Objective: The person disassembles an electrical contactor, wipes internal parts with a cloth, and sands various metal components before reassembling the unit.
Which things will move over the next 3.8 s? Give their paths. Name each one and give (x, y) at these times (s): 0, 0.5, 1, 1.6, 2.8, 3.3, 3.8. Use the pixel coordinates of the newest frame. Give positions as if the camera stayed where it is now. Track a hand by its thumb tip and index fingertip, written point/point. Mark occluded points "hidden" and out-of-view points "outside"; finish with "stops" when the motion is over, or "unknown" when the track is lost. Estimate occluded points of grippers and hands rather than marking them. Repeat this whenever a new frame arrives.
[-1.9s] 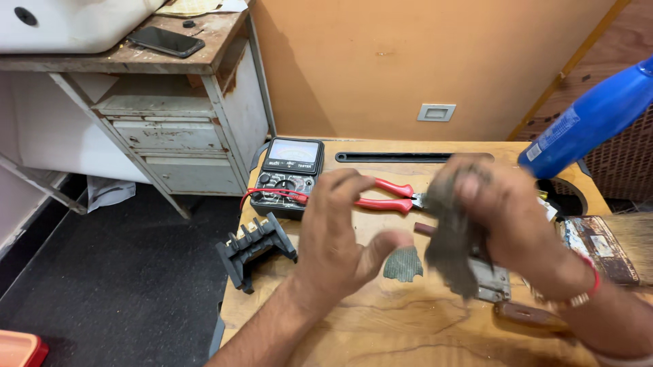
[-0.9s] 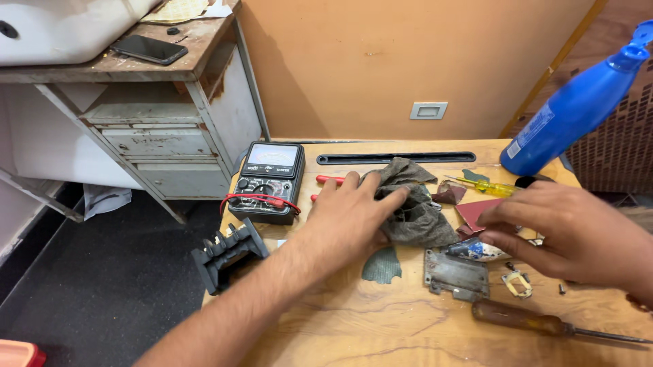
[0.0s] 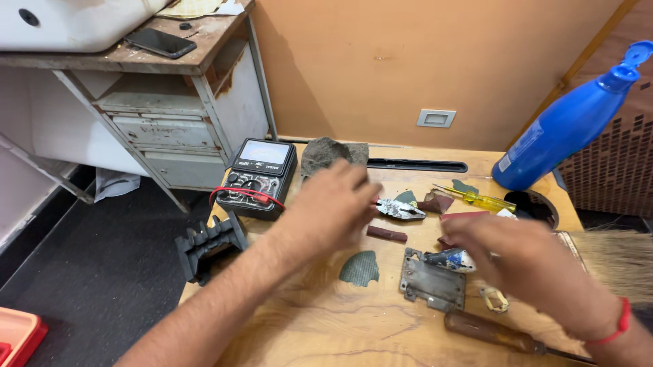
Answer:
wide worn paintbrush: (566, 255) (566, 255) (566, 242) (544, 250) (564, 265) outside hidden
red rectangular sandpaper piece: (461, 218) (461, 218) (461, 218) (466, 232) (390, 171) (384, 171) (384, 171)
left hand: (368, 215)/(370, 196) (369, 223)/(375, 207) (372, 211)/(377, 193) (422, 234)/(445, 220) (371, 189)/(370, 175) (425, 309)/(437, 274) (527, 322)/(530, 313)
right hand: (456, 246)/(451, 229) (477, 295)/(476, 279) (496, 289)/(500, 262) (487, 288)/(481, 257) (554, 267)/(544, 239) outside unknown

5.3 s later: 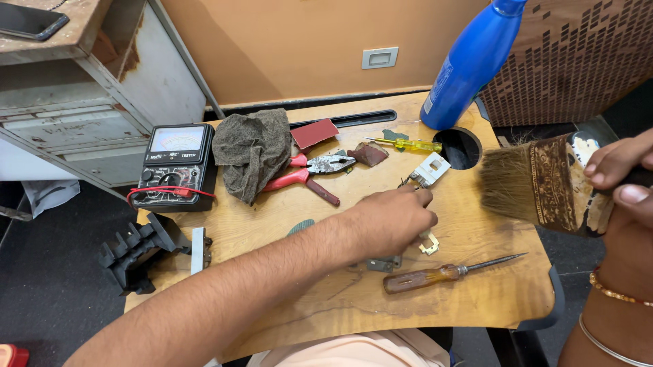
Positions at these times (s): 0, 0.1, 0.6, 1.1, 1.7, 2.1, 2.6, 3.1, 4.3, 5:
wide worn paintbrush: (551, 185) (551, 187) (550, 187) (546, 188) (540, 190) (540, 192) (547, 199) (549, 203) (547, 204) (570, 202)
left hand: (413, 244)/(420, 230) (409, 236)/(416, 227) (406, 231)/(411, 232) (405, 229)/(407, 230) (379, 214)/(383, 215) (368, 187)/(372, 181) (361, 209)/(367, 205) (363, 225)/(364, 219) (364, 197)/(363, 190) (372, 290)/(378, 247)
right hand: (622, 185)/(640, 171) (621, 186)/(639, 171) (611, 193)/(634, 176) (603, 196)/(634, 170) (611, 199)/(630, 181) (618, 200)/(623, 191) (639, 196)/(624, 209) (643, 199)/(628, 213) (629, 197)/(621, 223) (634, 209)/(619, 224)

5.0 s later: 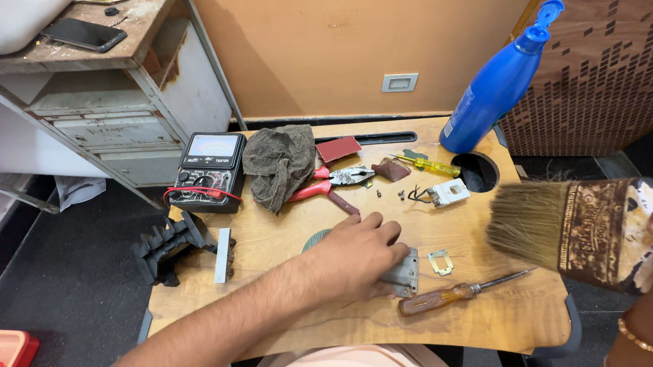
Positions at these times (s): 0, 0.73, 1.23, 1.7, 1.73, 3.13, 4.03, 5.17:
wide worn paintbrush: (586, 228) hidden hidden (581, 229) (581, 229) (495, 212) (442, 205) (581, 199)
grey metal base plate: (403, 271) (385, 206) (396, 148) (379, 153) stops
left hand: (386, 298)/(394, 257) (375, 239)/(369, 190) (399, 175)/(383, 138) (440, 278)/(438, 255) (442, 277)/(439, 257) (304, 283)/(300, 274) (315, 267)/(317, 254) (326, 237)/(331, 221)

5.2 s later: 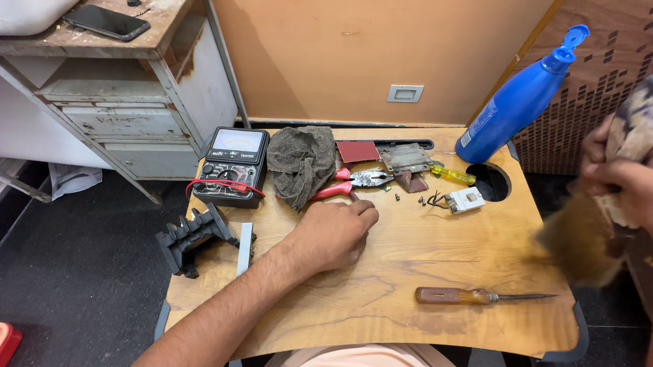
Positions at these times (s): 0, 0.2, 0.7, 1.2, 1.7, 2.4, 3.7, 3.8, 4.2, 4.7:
wide worn paintbrush: (604, 214) (631, 219) (581, 234) (516, 223) (510, 228) (490, 249) stops
small brass frame plate: (401, 237) (401, 237) (401, 237) (401, 237) (401, 237) (403, 240) (323, 241) (321, 247) (320, 243) (343, 240)
rolled maroon sandpaper strip: (354, 197) (354, 197) (354, 197) (354, 197) (354, 197) (354, 197) (354, 197) (354, 197) (346, 215) (382, 237)
left hand: (359, 236)/(363, 221) (372, 238)/(371, 224) (411, 240)/(397, 236) (386, 227)/(389, 215) (333, 240)/(318, 244) (324, 273)/(325, 255) (314, 241)/(316, 237) (311, 246)/(313, 242) (313, 241)/(317, 240) (339, 241)/(340, 246)
right hand: (593, 170)/(598, 144) (616, 175)/(624, 158) (573, 257)/(553, 226) (482, 272)/(447, 246) (467, 265)/(433, 238) (409, 243)/(406, 227) (356, 173)/(341, 148) (355, 171)/(343, 144) (358, 223)/(358, 212) (388, 243)/(378, 241)

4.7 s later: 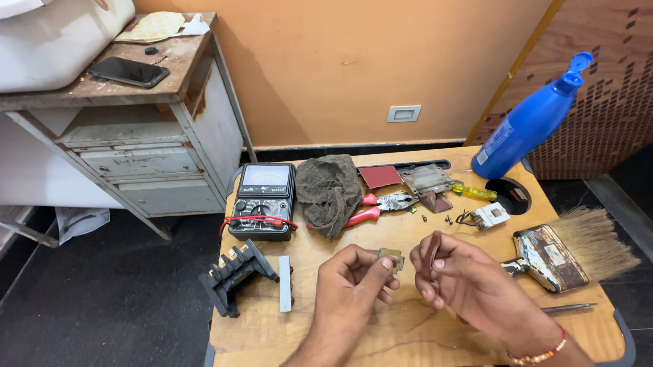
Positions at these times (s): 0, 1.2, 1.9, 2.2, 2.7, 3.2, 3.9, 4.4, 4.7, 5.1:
dark grey cloth rag: (329, 192) (329, 192) (341, 188) (331, 185) (335, 186) (343, 194) (327, 206) stops
small brass frame plate: (391, 260) (364, 268) (349, 275) stops
rolled maroon sandpaper strip: (431, 255) (423, 240) (376, 237) (386, 228) (405, 210) (405, 225) (406, 245) (411, 258) (404, 264) (413, 254)
black contactor housing with brass contacts: (237, 276) (237, 276) (237, 276) (237, 276) (237, 276) (237, 276) (242, 269) (246, 264) (254, 261) (251, 268)
left hand: (388, 262)/(386, 266) (363, 268)/(355, 266) (364, 228)/(360, 217) (354, 221)/(353, 215) (349, 220)/(352, 213) (372, 226)/(367, 217) (308, 250)/(270, 204) (235, 264)/(205, 243) (267, 263)/(207, 245) (339, 294)/(308, 261)
right hand: (439, 261)/(427, 259) (440, 261)/(437, 246) (379, 220)/(375, 216) (373, 211)/(365, 216) (432, 215)/(420, 208) (390, 218)/(382, 220) (435, 255)/(425, 245) (439, 267)/(433, 254) (432, 278)/(424, 264) (436, 266)/(429, 248)

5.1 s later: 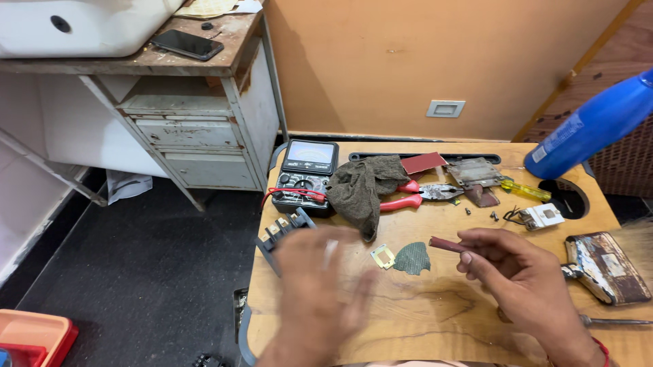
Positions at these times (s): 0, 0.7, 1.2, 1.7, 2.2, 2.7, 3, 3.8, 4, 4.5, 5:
grey-green sandpaper scrap: (411, 258) (420, 248) (444, 256) (455, 273) (451, 259) (442, 256) (431, 245) stops
rolled maroon sandpaper strip: (448, 246) (481, 252) (459, 259) (471, 257) (472, 250) (492, 248) (494, 248) (454, 267) (444, 265) (455, 247) (451, 260)
left hand: (374, 274)/(346, 239) (416, 269)/(396, 241) (443, 266)/(437, 260) (444, 290)/(461, 246) (437, 262)/(446, 246) (433, 252)/(428, 239) (390, 262)/(407, 235) (417, 259)/(406, 256) (428, 255)/(421, 257) (437, 263)/(431, 267) (436, 259)/(433, 264)
right hand: (471, 260)/(464, 242) (486, 273)/(484, 253) (468, 283)/(468, 236) (477, 272)/(478, 228) (477, 271)/(477, 229) (498, 268)/(489, 227) (502, 269)/(492, 228) (460, 291)/(461, 248) (447, 289)/(454, 244) (452, 264)/(464, 229) (448, 271)/(463, 235)

